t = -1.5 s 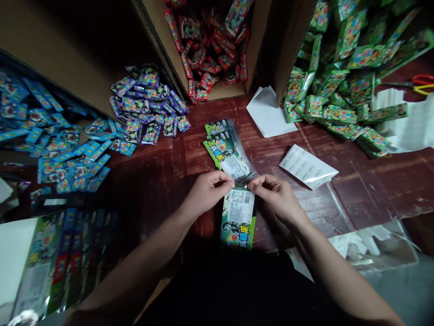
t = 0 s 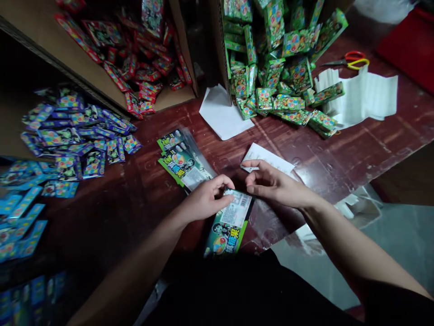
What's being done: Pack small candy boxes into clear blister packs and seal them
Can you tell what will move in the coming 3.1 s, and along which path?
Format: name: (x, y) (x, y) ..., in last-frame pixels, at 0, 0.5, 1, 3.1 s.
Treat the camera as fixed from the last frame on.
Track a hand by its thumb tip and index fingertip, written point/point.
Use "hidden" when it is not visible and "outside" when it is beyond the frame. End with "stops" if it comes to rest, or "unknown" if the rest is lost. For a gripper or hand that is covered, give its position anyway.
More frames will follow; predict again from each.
green printed clear candy pack: (229, 223) (222, 232) (199, 185) (220, 251)
left hand: (234, 199)/(233, 192) (230, 205)/(228, 196) (178, 197)/(157, 179) (220, 232)/(219, 225)
right hand: (250, 190)/(243, 167) (239, 199)/(237, 173) (242, 201)/(268, 169) (238, 235)/(242, 194)

